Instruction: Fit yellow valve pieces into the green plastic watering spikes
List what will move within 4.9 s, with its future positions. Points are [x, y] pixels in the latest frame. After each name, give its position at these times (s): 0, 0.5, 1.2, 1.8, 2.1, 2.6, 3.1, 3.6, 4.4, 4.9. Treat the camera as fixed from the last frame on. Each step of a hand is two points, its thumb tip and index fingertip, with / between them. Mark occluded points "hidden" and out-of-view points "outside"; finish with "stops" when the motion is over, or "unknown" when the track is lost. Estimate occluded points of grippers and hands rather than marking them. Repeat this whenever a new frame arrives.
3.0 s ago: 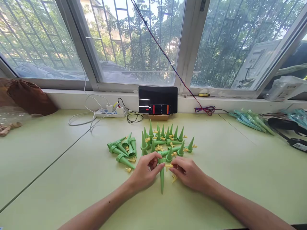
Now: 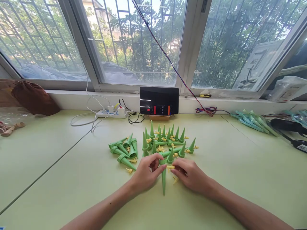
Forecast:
right hand: [173, 169]/[174, 172] [172, 168]/[174, 173] [172, 167]/[175, 173] [172, 170]/[177, 176] [172, 168]/[179, 176] [172, 170]/[173, 170] [173, 169]/[172, 168] [173, 168]/[174, 172] [173, 168]/[172, 168] [173, 167]/[173, 172]

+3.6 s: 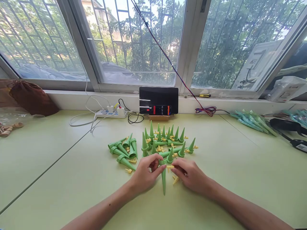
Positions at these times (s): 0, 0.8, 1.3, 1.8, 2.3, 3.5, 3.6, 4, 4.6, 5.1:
left hand: [165, 164]/[162, 164] [165, 164]/[163, 164] [165, 164]/[163, 165] [165, 165]/[165, 164] [165, 164]/[165, 164] [165, 164]/[164, 164] [165, 164]/[164, 164] [165, 164]/[164, 164] [168, 171]/[166, 160] [168, 169]/[168, 158]

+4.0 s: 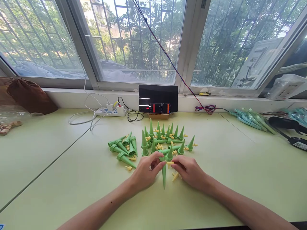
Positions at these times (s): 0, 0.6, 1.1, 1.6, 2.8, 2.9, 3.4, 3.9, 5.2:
left hand: [164, 162]/[164, 162] [167, 168]/[165, 158] [167, 166]/[167, 156] [169, 165]/[166, 154] [167, 166]/[167, 157] stops

